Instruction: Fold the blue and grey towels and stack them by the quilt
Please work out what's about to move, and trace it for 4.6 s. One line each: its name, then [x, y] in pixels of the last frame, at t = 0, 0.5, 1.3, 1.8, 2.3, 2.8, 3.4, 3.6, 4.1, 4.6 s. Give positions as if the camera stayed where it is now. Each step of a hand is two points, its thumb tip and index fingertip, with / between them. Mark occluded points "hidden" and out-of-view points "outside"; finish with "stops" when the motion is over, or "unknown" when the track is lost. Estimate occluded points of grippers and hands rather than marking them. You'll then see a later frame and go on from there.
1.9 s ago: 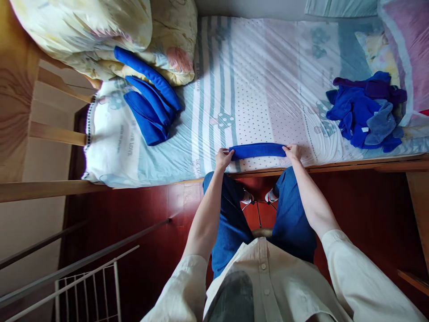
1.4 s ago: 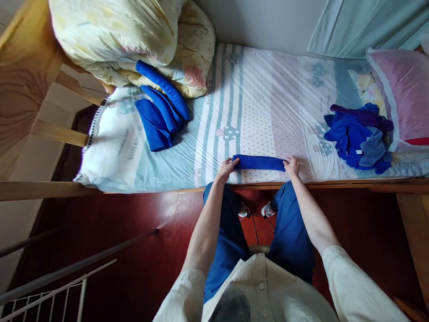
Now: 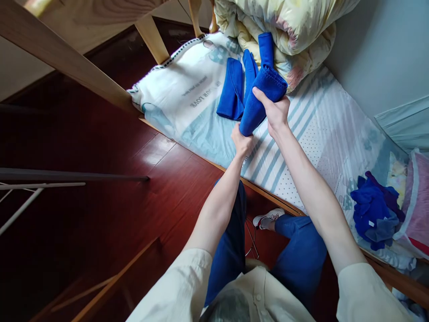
blue towel: [261, 100] [253, 101] [249, 108] stops
blue towel: [365, 207] [365, 207] [365, 207] [365, 207] [365, 207] [363, 204] [334, 228] [339, 259] outside outside
left hand: [254, 135]/[245, 123] [247, 132]/[236, 120] [258, 146]/[250, 126] [259, 179]/[260, 169] [251, 187]/[241, 181] [246, 185]/[237, 181] [287, 249]/[296, 244] [306, 279]/[308, 277] [332, 288]/[320, 269] [345, 308]/[321, 283]
right hand: [253, 83]/[257, 87] [240, 93]/[249, 93] [275, 155]/[279, 146] [335, 219]/[335, 214] [351, 211]/[354, 209] [340, 199]/[338, 198] [290, 245]/[284, 244] [315, 285]/[308, 276] outside outside

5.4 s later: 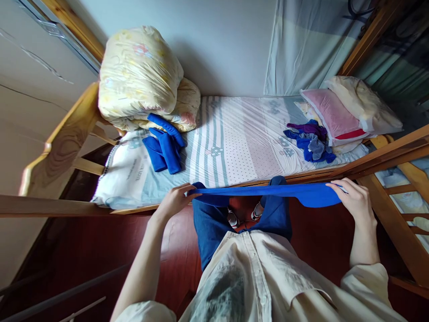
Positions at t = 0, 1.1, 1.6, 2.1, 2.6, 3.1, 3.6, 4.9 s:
blue towel: [268, 191] [242, 179] [239, 187] [244, 154] [240, 139] [239, 157] [240, 159] [241, 155]
left hand: [200, 191]/[197, 193] [129, 180]/[139, 179] [121, 189]/[135, 189] unknown
right hand: [329, 184]/[327, 184] [339, 166]/[332, 167] [337, 169]/[332, 170] [308, 136]/[305, 136] [294, 143]/[291, 143] [283, 166]/[280, 167] [286, 169]/[282, 170] [231, 170]/[227, 163]

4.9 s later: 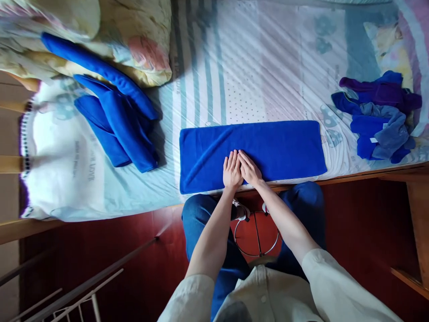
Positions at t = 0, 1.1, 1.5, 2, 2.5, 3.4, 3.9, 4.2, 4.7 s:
left hand: [241, 166]/[240, 153] [240, 165]/[239, 153] [239, 165]/[238, 153] [240, 164]/[239, 152] [205, 155]/[198, 143] [264, 152]/[261, 138] [219, 138]/[209, 126] [197, 133]/[184, 128] [235, 165]/[232, 152]
right hand: [240, 165]/[234, 153] [292, 154]/[291, 142] [309, 152]/[309, 141] stops

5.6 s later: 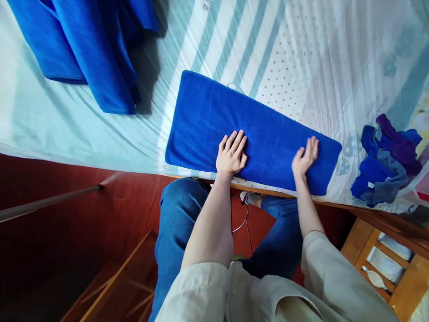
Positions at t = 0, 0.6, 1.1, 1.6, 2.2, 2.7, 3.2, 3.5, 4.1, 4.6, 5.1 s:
left hand: [245, 153]/[247, 136] [247, 153]/[246, 135] [246, 153]/[246, 135] [247, 153]/[243, 135] [226, 173]/[217, 152] [192, 166]/[182, 161] [266, 195]/[272, 185] [273, 200]/[275, 195] [271, 189]/[271, 187] [269, 186]/[270, 185] [269, 189]/[269, 192]
right hand: [301, 148]/[307, 135] [275, 139]/[277, 124] [320, 144]/[323, 134] [298, 169]/[303, 155] [278, 198]/[276, 191] [279, 191]/[275, 186] [274, 153]/[270, 149] [281, 124]/[279, 122] [277, 117]/[279, 113] [279, 116]/[278, 113] [288, 115]/[285, 110]

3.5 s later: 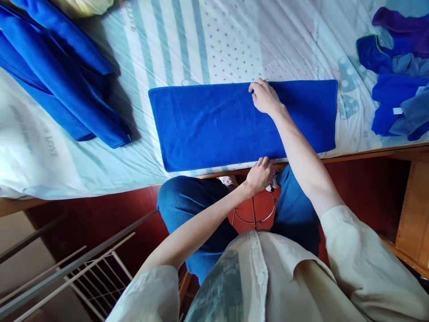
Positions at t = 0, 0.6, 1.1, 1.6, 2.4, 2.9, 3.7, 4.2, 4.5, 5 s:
blue towel: [245, 123] [245, 123] [245, 123] [246, 123] [249, 147] [256, 162] [273, 175] [281, 206] [268, 193] [253, 33]
left hand: [272, 171]/[275, 166] [265, 161]/[267, 159] [263, 159]/[265, 158] [262, 161]/[262, 164] [221, 206]/[225, 211] [116, 292]/[155, 235] unknown
right hand: [247, 91]/[247, 92] [239, 87]/[242, 82] [238, 84]/[240, 83] [245, 78]/[242, 74] [298, 110]/[294, 114] [385, 208]/[358, 172] unknown

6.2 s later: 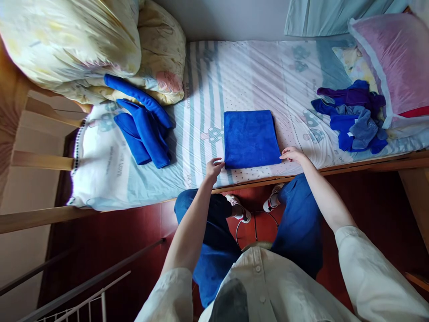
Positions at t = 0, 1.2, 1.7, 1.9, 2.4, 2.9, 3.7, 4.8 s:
blue towel: [251, 139] [252, 151] [251, 150] [250, 150] [251, 150] [250, 147] [250, 147] [252, 152]
left hand: [226, 161]/[222, 159] [230, 177]/[223, 172] [234, 149]/[229, 147] [232, 135]/[229, 131] [231, 125]/[226, 121] [243, 134]/[237, 125] [248, 151]/[242, 141] [229, 178]/[228, 180]
right hand: [275, 159]/[281, 154] [272, 167]/[279, 159] [271, 145]/[271, 141] [269, 136]/[269, 130] [267, 128]/[268, 120] [255, 132]/[254, 122] [246, 149]/[245, 138] [279, 171]/[281, 170]

